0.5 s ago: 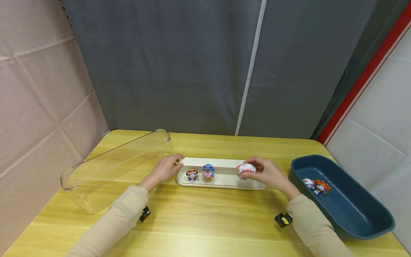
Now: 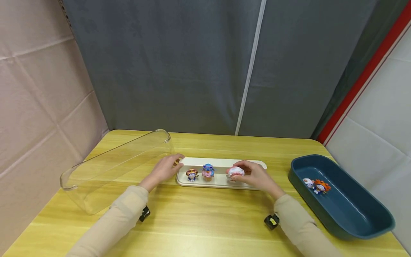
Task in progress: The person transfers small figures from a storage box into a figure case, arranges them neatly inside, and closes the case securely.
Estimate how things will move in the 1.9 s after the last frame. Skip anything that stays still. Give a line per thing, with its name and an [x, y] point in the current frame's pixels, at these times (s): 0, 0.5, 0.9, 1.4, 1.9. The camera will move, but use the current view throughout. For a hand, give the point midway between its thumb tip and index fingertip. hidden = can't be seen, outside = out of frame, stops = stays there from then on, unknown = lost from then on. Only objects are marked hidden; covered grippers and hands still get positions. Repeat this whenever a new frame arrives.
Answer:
pink figure with white hat: [235, 173] [228, 174] [227, 175] [226, 174] hidden
right hand: [233, 173] [226, 174] stops

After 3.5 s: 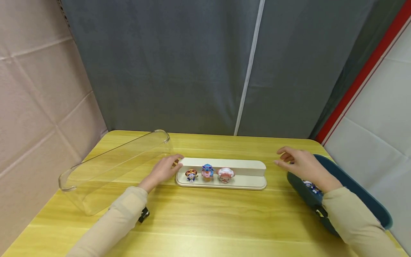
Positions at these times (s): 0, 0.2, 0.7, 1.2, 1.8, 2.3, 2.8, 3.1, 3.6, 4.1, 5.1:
small white and blue figure: [308, 184] [308, 184] [308, 184] [308, 184] [308, 184] [307, 182] [307, 182] [307, 180] [311, 172] [310, 164] [281, 161]
right hand: [277, 160] [288, 158] [311, 160] [315, 170] [311, 182] [308, 183] [307, 183] [307, 181] [311, 172] [312, 163] [282, 161]

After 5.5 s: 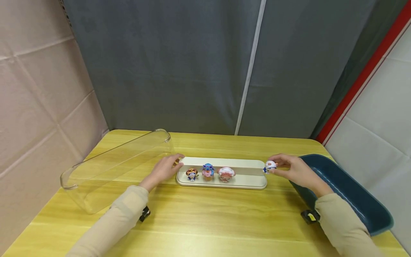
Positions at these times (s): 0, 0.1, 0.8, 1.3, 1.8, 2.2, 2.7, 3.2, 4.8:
small white and blue figure: [270, 166] [266, 168] [251, 173] [243, 175] stops
right hand: [270, 167] [267, 168] [250, 173] [243, 176] [241, 177] [240, 177] [240, 176] [243, 175] [317, 160]

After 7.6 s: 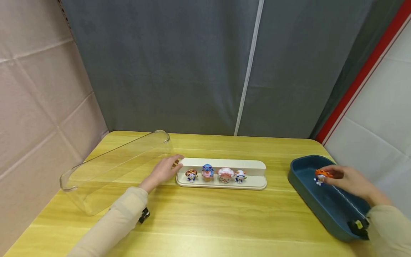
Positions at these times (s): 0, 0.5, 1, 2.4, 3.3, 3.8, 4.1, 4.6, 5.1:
small figure with orange hat: [322, 176] [317, 168] [305, 161] [266, 168] [257, 178] stops
right hand: [323, 176] [317, 169] [306, 161] [264, 169] [255, 178] stops

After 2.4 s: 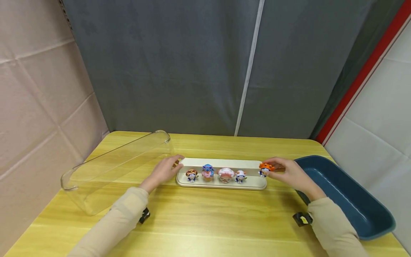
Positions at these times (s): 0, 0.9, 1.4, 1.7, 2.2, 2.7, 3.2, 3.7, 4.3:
small figure with orange hat: [266, 168] [257, 178] stops
right hand: [264, 169] [255, 178] [255, 179] [254, 178] [254, 178] [256, 177] [262, 174] [270, 174] [266, 186]

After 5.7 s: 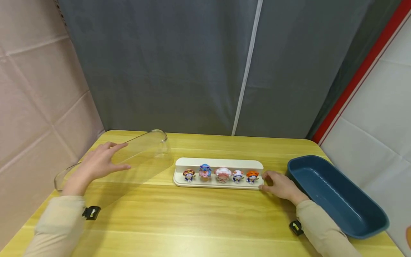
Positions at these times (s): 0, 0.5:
clear plastic case cover: [114, 172] [119, 165]

